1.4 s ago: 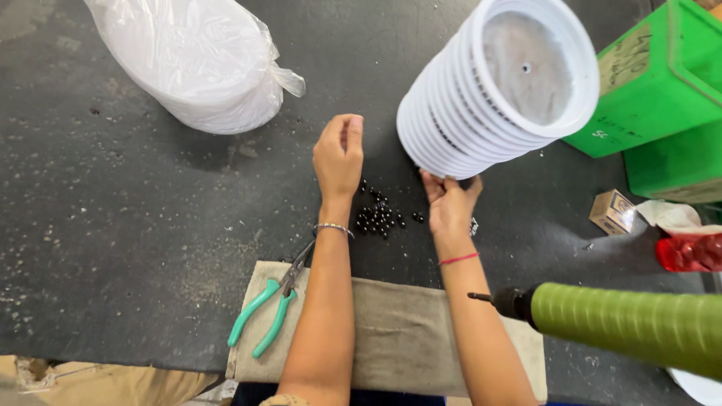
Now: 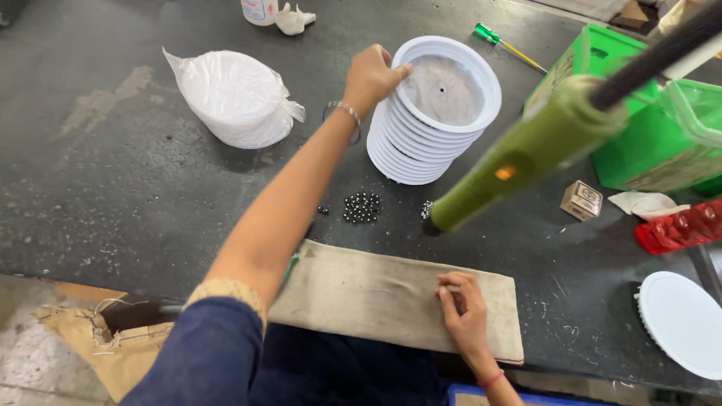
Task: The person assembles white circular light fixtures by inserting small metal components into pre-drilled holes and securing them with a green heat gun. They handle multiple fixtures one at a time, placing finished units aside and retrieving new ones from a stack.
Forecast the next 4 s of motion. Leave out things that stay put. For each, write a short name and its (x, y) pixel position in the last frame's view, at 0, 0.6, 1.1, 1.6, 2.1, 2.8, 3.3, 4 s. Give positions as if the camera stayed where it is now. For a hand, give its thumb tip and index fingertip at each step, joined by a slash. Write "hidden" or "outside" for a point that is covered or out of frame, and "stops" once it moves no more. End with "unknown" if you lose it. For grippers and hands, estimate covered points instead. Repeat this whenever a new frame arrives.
white round light fixture: (444, 86) (394, 62) (310, 309) (381, 319) (384, 295) stops
green electric screwdriver tool: (519, 156) (519, 156) (519, 156) (519, 156) (519, 156) (496, 182) (466, 234) (451, 224)
left hand: (412, 67)/(388, 58) (357, 28)/(348, 25) (263, 270)/(270, 242) (335, 308)/(328, 320) (336, 288)/(310, 296) (372, 352)/(350, 261) (371, 353)/(343, 259) (373, 353)/(344, 260)
right hand: (442, 288)/(439, 279) (445, 286)/(441, 281) (371, 346)/(378, 331) (421, 332)/(420, 311) (434, 281)/(445, 264) (445, 173)/(460, 191) (422, 229)/(432, 243) (413, 226)/(422, 238)

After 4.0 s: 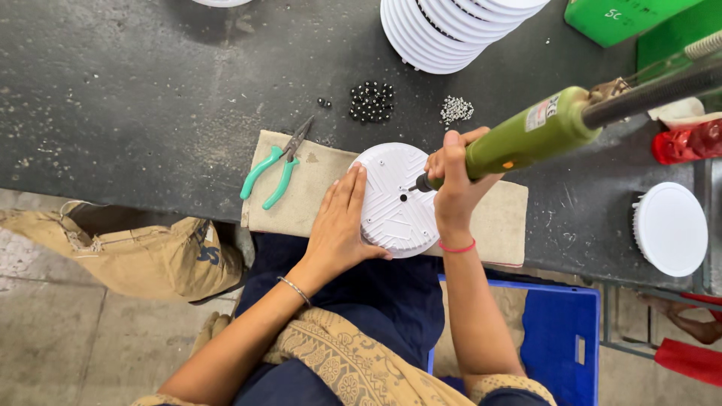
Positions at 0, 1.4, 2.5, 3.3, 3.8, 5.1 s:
green electric screwdriver tool: (519, 140) (509, 164) (646, 177) (622, 231) (612, 234) (613, 232)
left hand: (385, 259)/(359, 167) (387, 258)/(361, 168) (387, 259)/(360, 168) (348, 106)/(349, 104) (352, 113)/(354, 106) (390, 207)/(409, 189)
right hand: (452, 135)/(459, 149) (444, 145)/(452, 159) (565, 155)/(574, 163) (567, 202)/(576, 213) (551, 201)/(561, 215) (538, 198)/(554, 206)

